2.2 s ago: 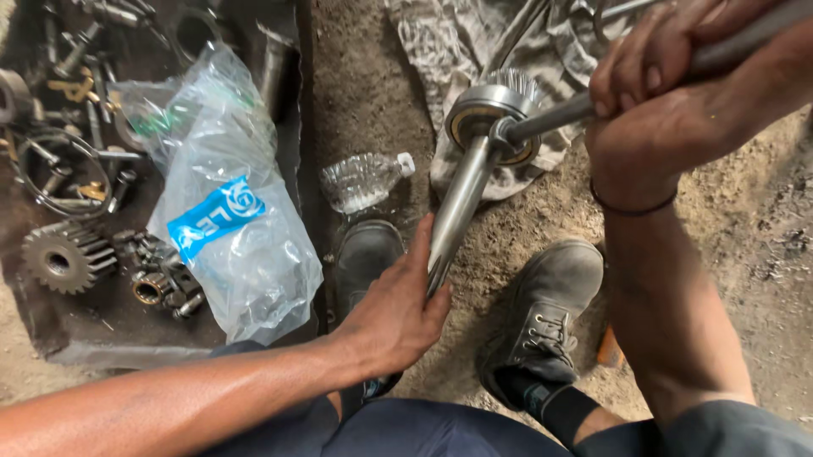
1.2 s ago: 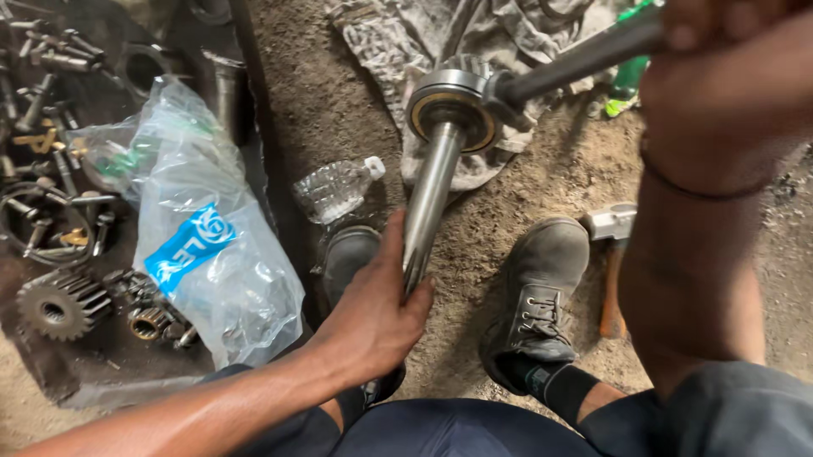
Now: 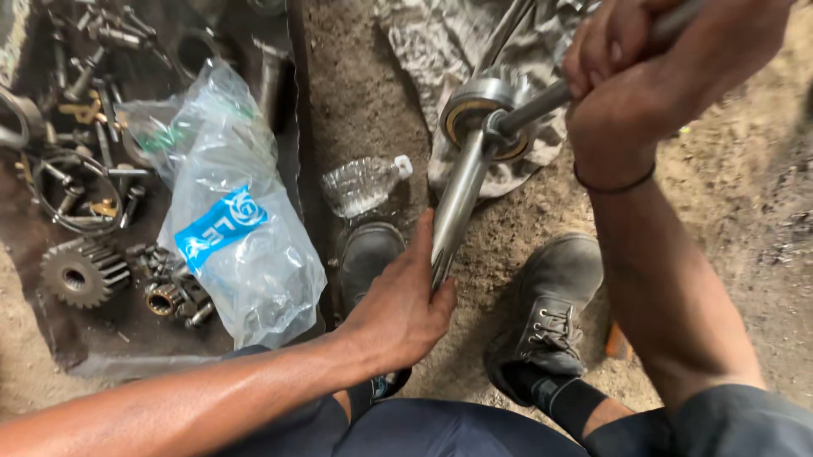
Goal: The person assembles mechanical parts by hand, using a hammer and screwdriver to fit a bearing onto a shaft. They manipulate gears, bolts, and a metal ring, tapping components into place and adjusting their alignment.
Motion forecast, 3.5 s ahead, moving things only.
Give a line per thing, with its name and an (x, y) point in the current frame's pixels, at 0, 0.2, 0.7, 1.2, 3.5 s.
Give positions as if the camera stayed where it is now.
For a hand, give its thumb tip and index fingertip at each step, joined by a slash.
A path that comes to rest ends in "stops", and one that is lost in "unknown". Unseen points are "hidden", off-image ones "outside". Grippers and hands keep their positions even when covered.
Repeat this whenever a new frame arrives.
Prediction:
steel gear shaft with bearing: (465, 180) (470, 171) (492, 159) (658, 22) hidden
long steel bolt: (622, 53) (677, 48) (809, 63) outside (658, 167)
left hand: (453, 290)/(417, 209) (449, 286)/(414, 209) (491, 285)/(452, 185) (708, 90)/outside unknown
right hand: (773, 37)/(663, 32) outside/(690, 5) outside outside (717, 189)/(682, 210)

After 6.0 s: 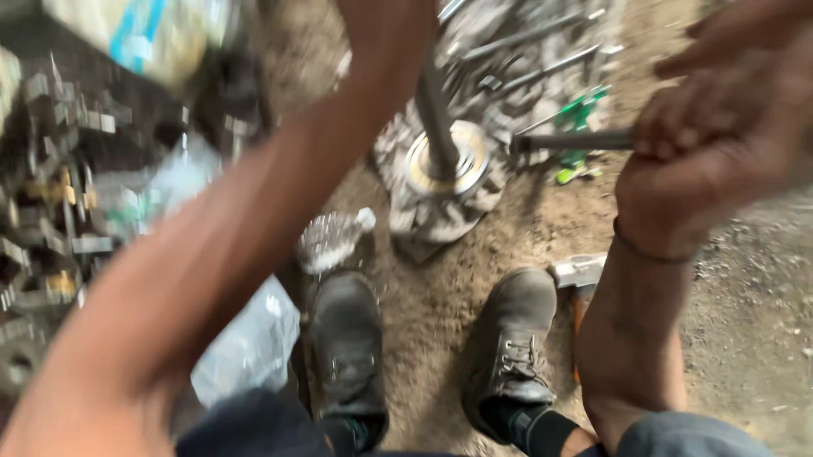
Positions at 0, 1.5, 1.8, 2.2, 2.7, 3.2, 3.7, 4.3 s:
long steel bolt: (661, 140) outside stops
thin metal ring: hidden (498, 94) (518, 101) (720, 172) (516, 138) (563, 172) (578, 182) outside
left hand: outside (472, 217)/(480, 80) (283, 214)/(295, 169) unknown
right hand: (744, 118)/(693, 151) (527, 70)/(523, 70) (605, 74)/(594, 68) unknown

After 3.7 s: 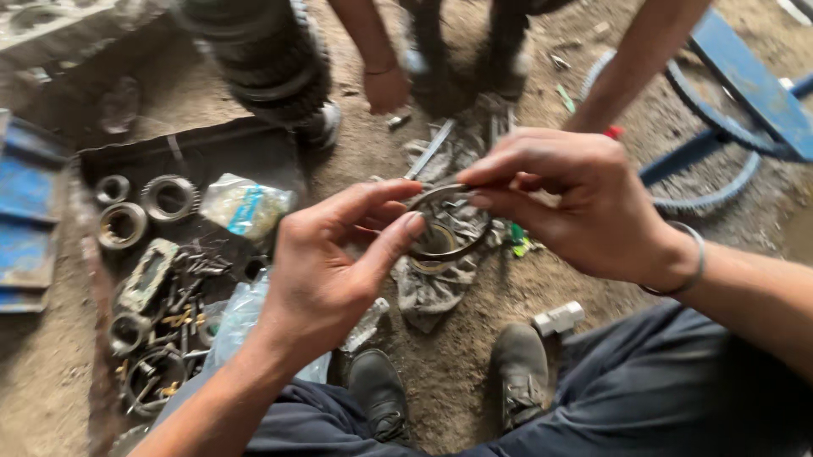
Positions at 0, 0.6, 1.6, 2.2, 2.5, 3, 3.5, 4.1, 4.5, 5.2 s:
long steel bolt: (494, 132) (494, 132) (494, 132) (494, 132) (494, 132) (501, 156) (532, 158) outside outside outside
thin metal ring: (446, 222) (335, 143) (287, 175) (327, 135) (313, 133) (310, 180) (553, 138) outside outside outside
hammer with orange handle: (559, 324) (559, 324) (559, 324) (594, 303) (523, 268) (531, 304) stops
left hand: (413, 229)/(418, 196) (302, 127)/(301, 122) (285, 132)/(280, 144) (306, 119)/(311, 122) (293, 115)/(302, 115) (304, 172)/(306, 169) (564, 145)/(573, 126) outside outside outside
right hand: (487, 204)/(473, 182) (641, 186)/(606, 138) (593, 202)/(600, 195) (599, 328)/(608, 312) (535, 289)/(537, 268) (494, 241)/(503, 244) (505, 194)/(515, 202) outside outside outside

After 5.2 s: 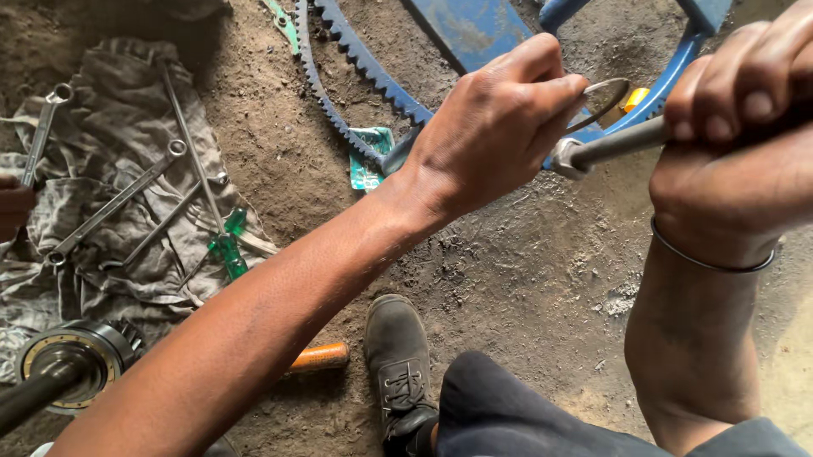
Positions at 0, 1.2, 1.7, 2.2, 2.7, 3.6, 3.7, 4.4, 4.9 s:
long steel bolt: (711, 117) (710, 69) (742, 103) (810, 116) (723, 84) (804, 120) outside (742, 106) (704, 82)
thin metal ring: (592, 105) (607, 101) (617, 134) (597, 103) (624, 90) (608, 100) (604, 99) (614, 105) (622, 95)
left hand: (583, 107)/(571, 98) (607, 109)/(572, 116) (625, 123)/(601, 129) (598, 95)/(572, 108) (613, 101)/(580, 113) (607, 94)/(576, 112) (601, 88)/(569, 107) (611, 93)/(573, 115) (607, 101)/(577, 117)
right hand: outside/(778, 109) outside/(752, 101) outside/(766, 116) outside/(807, 124) outside/(731, 111) outside outside outside outside/(734, 77)

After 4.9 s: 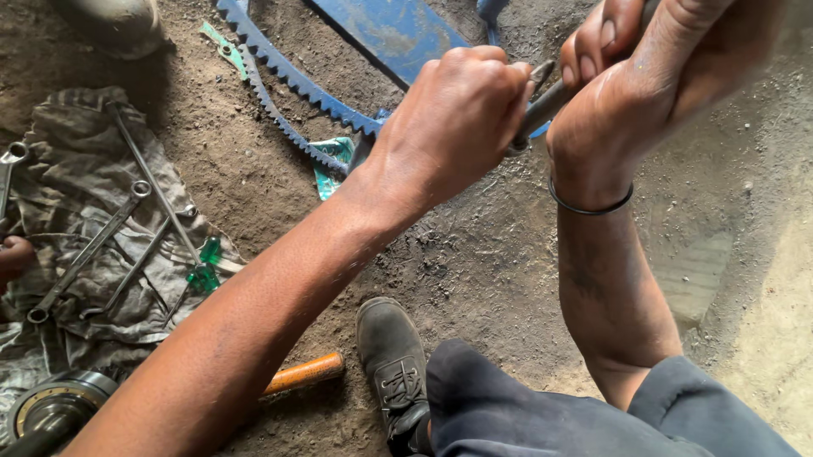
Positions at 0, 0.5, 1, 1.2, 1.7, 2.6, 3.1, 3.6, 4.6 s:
long steel bolt: (610, 53) (646, 41) (683, 69) (739, 91) (655, 70) (702, 69) (682, 82) (636, 77) (633, 43)
thin metal ring: (539, 76) (577, 64) (528, 82) (524, 87) (509, 85) (490, 86) (497, 85) (527, 81) hidden
left hand: (525, 84)/(503, 102) (559, 95)/(537, 99) (522, 82)/(499, 106) (517, 76)/(498, 98) (503, 66)/(491, 90) (477, 58)/(480, 92) (483, 58)/(489, 85) (519, 87)/(502, 97) (549, 84)/(530, 93)
right hand: outside/(628, 45) outside/(676, 4) outside outside/(781, 61) (807, 19)/(702, 50) outside/(798, 24) (790, 28)/(732, 80) (704, 27)/(647, 83) outside

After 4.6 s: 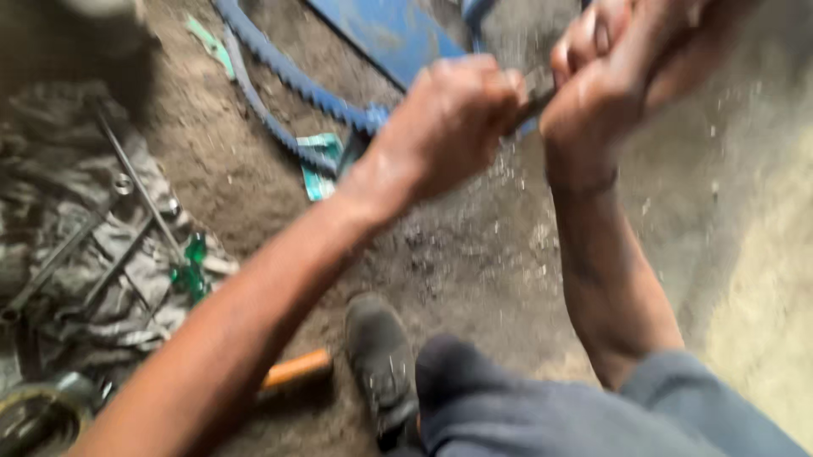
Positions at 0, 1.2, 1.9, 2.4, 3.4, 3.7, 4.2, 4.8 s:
long steel bolt: (603, 53) (592, 72) (643, 86) (633, 93) (602, 48) (716, 114) (607, 129) (615, 136)
thin metal ring: hidden (537, 100) (509, 105) (513, 108) (511, 70) (489, 101) (513, 116) (537, 92)
left hand: (529, 88)/(512, 96) (529, 107)/(510, 122) (507, 94)/(487, 115) (507, 99)/(488, 114) (511, 70)/(492, 85) (478, 88)/(476, 104) (479, 97)/(499, 98) (490, 115)/(489, 86)
right hand: outside (671, 14)/(617, 63) (715, 12)/(682, 24) (715, 41)/(688, 28) outside (784, 44)/(747, 44) (583, 124)/(552, 131) (582, 126)/(562, 133)

